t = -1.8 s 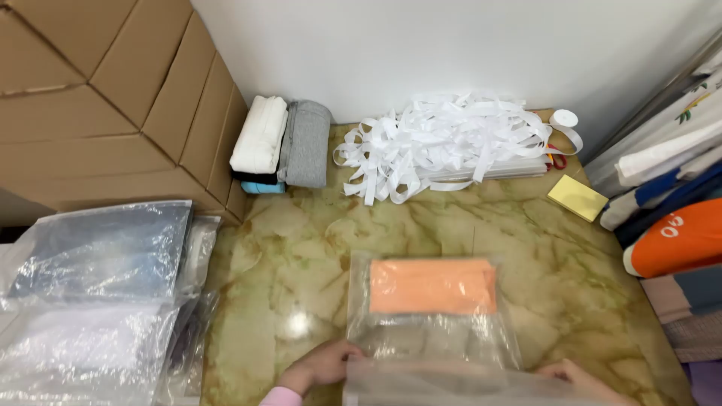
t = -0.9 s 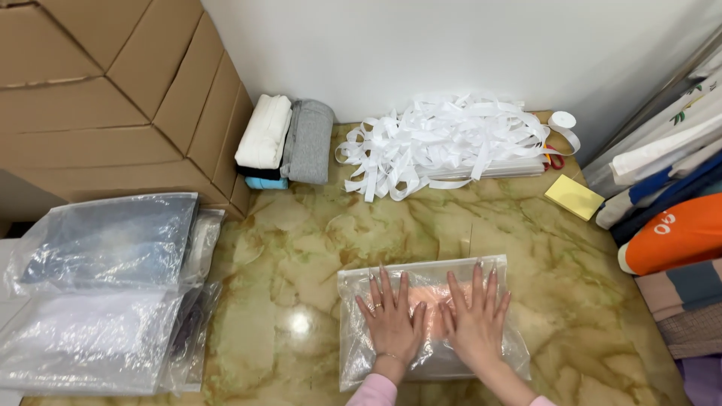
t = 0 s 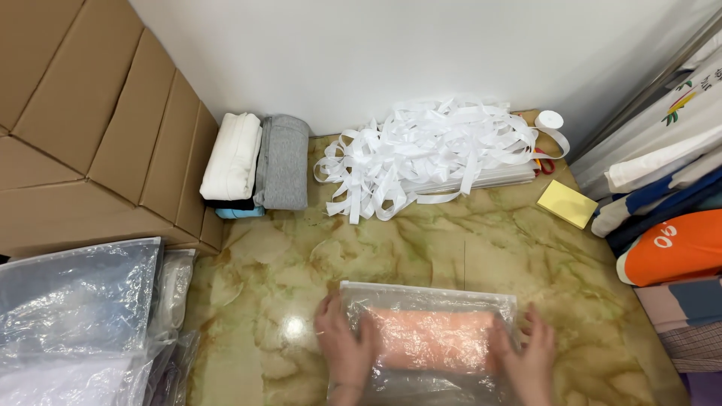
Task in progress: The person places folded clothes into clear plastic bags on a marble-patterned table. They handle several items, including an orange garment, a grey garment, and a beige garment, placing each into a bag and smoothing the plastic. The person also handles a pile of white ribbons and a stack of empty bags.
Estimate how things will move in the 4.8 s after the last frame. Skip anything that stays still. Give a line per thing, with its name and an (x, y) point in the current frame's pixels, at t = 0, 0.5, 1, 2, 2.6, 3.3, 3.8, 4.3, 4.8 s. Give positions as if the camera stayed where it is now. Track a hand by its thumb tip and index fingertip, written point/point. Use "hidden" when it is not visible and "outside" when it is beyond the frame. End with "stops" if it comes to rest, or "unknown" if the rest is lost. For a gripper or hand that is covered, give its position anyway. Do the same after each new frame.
clear plastic bag with orange garment: (429, 344) (437, 344) (431, 344) (419, 346) (421, 349) (421, 344) (421, 342) (423, 332) (375, 363)
left hand: (363, 315)/(348, 286) (360, 296)/(357, 296) (359, 287)/(354, 291) outside (413, 353)/(387, 320) (417, 348)/(388, 313) (349, 354)/(320, 340) (336, 363)/(339, 374) outside
right hand: (497, 329)/(533, 306) (525, 319)/(519, 331) (500, 305)/(507, 312) outside/(501, 392) (427, 347)/(438, 309) (427, 342)/(440, 305) (481, 338)/(512, 309) (494, 321)/(499, 319) (435, 323)/(436, 320)

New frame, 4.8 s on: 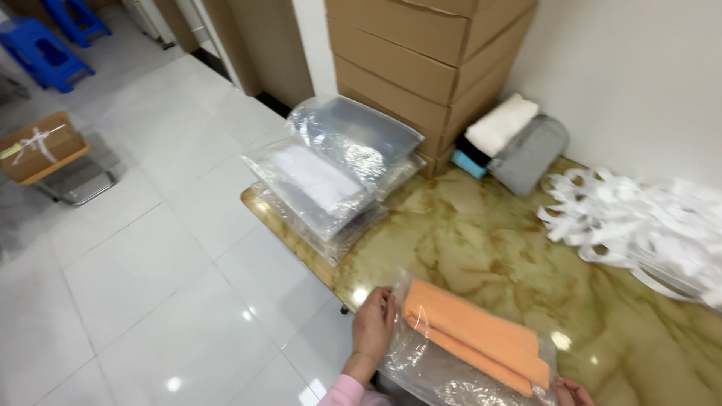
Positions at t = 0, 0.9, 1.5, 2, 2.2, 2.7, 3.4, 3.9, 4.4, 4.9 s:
clear plastic bag with orange garment: (472, 350) (321, 203) (308, 195) (305, 174) stops
pile of white ribbons: (637, 231) (637, 231) (637, 231) (637, 231) (637, 231) (637, 231) (637, 231) (650, 245) (675, 232) (675, 232)
left hand: (392, 298)/(393, 295) (257, 135)/(260, 142) (274, 139)/(277, 129) (446, 304)/(455, 285) (477, 322)/(490, 295) (490, 334)/(499, 293) (568, 269)/(575, 230) (610, 242)/(597, 202) outside (660, 236)/(632, 193)
right hand: (556, 375)/(557, 374) (354, 220)/(354, 221) (381, 247)/(381, 246) (496, 346)/(493, 349) (561, 398)/(555, 401) outside outside outside outside outside

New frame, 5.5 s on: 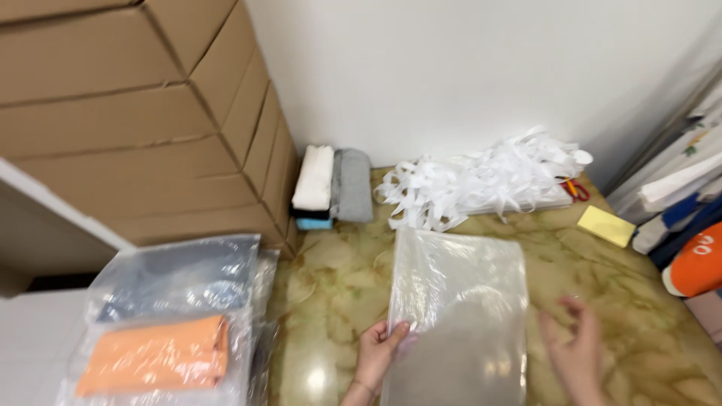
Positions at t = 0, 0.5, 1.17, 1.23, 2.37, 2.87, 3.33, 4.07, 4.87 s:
clear plastic zip bag: (460, 321) (400, 349) (420, 364) (429, 365) (484, 273) (487, 276) (493, 272) (492, 281) (494, 260)
left hand: (406, 324)/(404, 334) (400, 359)/(406, 353) (460, 385)/(449, 378) (473, 392)/(463, 381) (468, 183)/(465, 166) (456, 365)/(456, 336) (450, 355)/(453, 347) (446, 355)/(451, 353) (404, 353)/(404, 347)
right hand: (544, 316)/(562, 301) (397, 369)/(412, 339) (449, 352)/(445, 356) (460, 353)/(456, 356) (503, 338)/(496, 344) (526, 340)/(526, 352) (456, 350)/(451, 328) (519, 350)/(514, 336) (448, 273)/(453, 253)

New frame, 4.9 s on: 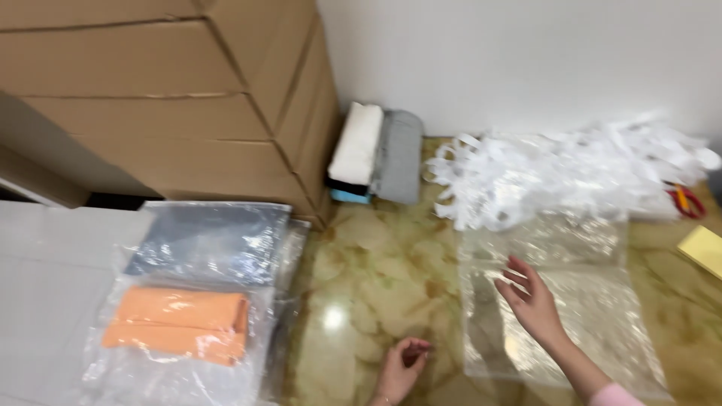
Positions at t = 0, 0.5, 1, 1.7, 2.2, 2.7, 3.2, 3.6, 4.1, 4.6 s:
clear plastic zip bag: (558, 295) (558, 295) (558, 295) (558, 295) (545, 297) (534, 289) (571, 319) (598, 350) (591, 346) (592, 343)
folded grey garment: (398, 156) (409, 162) (422, 146) (522, 369) outside outside outside (590, 338) (577, 272) (565, 246)
right hand: (499, 282)/(508, 259) (414, 170)/(436, 190) (434, 147)/(441, 150) (558, 393)/(566, 374) outside outside (610, 401)/(590, 393) (597, 338)/(590, 338) (580, 280)/(590, 288) (556, 256)/(551, 260)

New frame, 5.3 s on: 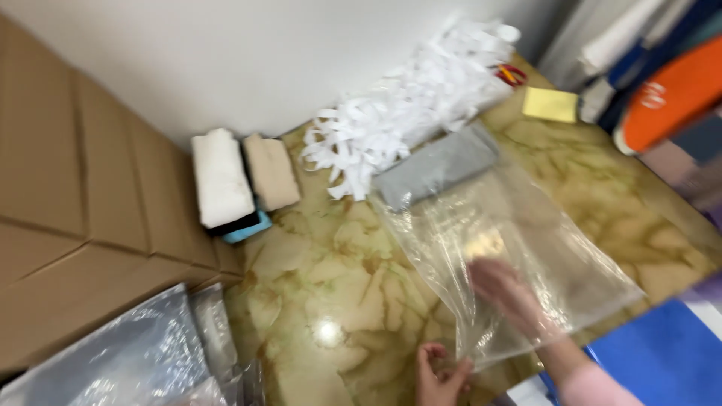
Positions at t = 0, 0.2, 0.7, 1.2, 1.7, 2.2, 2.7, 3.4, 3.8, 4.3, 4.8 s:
clear plastic zip bag: (491, 242) (485, 250) (477, 261) (471, 263) (463, 263) (468, 291) (466, 281) (464, 283) (463, 283) (464, 284) (378, 331)
folded grey garment: (437, 167) (437, 167) (437, 167) (443, 175) (434, 179) (459, 258) (462, 265) (458, 259) (456, 261) (458, 264) (361, 305)
left hand: (471, 362)/(446, 352) (477, 374)/(461, 368) (448, 389)/(440, 387) (399, 357)/(405, 354) (380, 312)/(417, 285) (395, 330)/(403, 340) (382, 298)/(376, 310) (449, 286)/(426, 255) (414, 285)/(391, 264) (379, 287)/(378, 291) (267, 405)/(270, 405)
right hand: (481, 266)/(472, 256) (504, 379)/(498, 372) (516, 353)/(506, 349) (610, 293)/(608, 286) (552, 264)/(517, 257) (567, 299)/(567, 312) (556, 279)/(559, 289) (472, 272)/(473, 238) (498, 266)/(507, 229) (531, 251)/(529, 251) (432, 267)/(429, 264)

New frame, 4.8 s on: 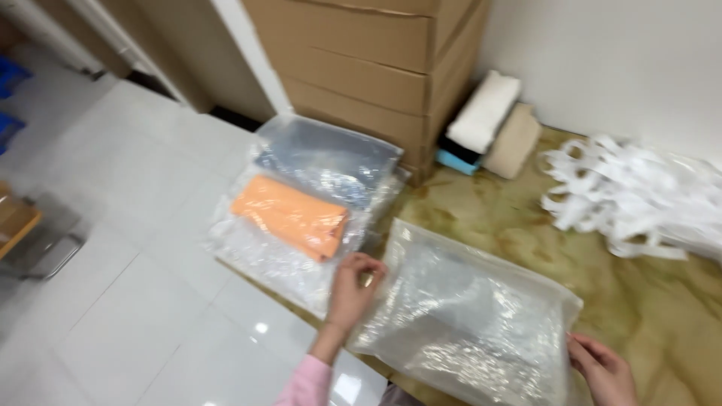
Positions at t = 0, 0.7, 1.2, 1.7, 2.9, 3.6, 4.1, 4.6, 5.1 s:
clear plastic zip bag: (472, 321) (291, 233) (292, 211) stops
folded grey garment: (479, 293) (294, 201) (302, 192) stops
clear plastic zip bag: hidden hidden hidden hidden outside outside outside (561, 339) (564, 361)
left hand: (383, 267)/(384, 269) (216, 174)/(220, 181) (220, 180)/(206, 172) (468, 291)/(478, 271) (553, 310)/(536, 258) (621, 282)/(586, 246) outside/(711, 259) (546, 309)/(543, 307) (573, 342)/(569, 346)
right hand: (567, 339)/(565, 334) (344, 226)/(344, 222) (361, 240)/(362, 238) (519, 323)/(510, 320) outside outside outside (600, 341)/(620, 322) (577, 375)/(592, 354)

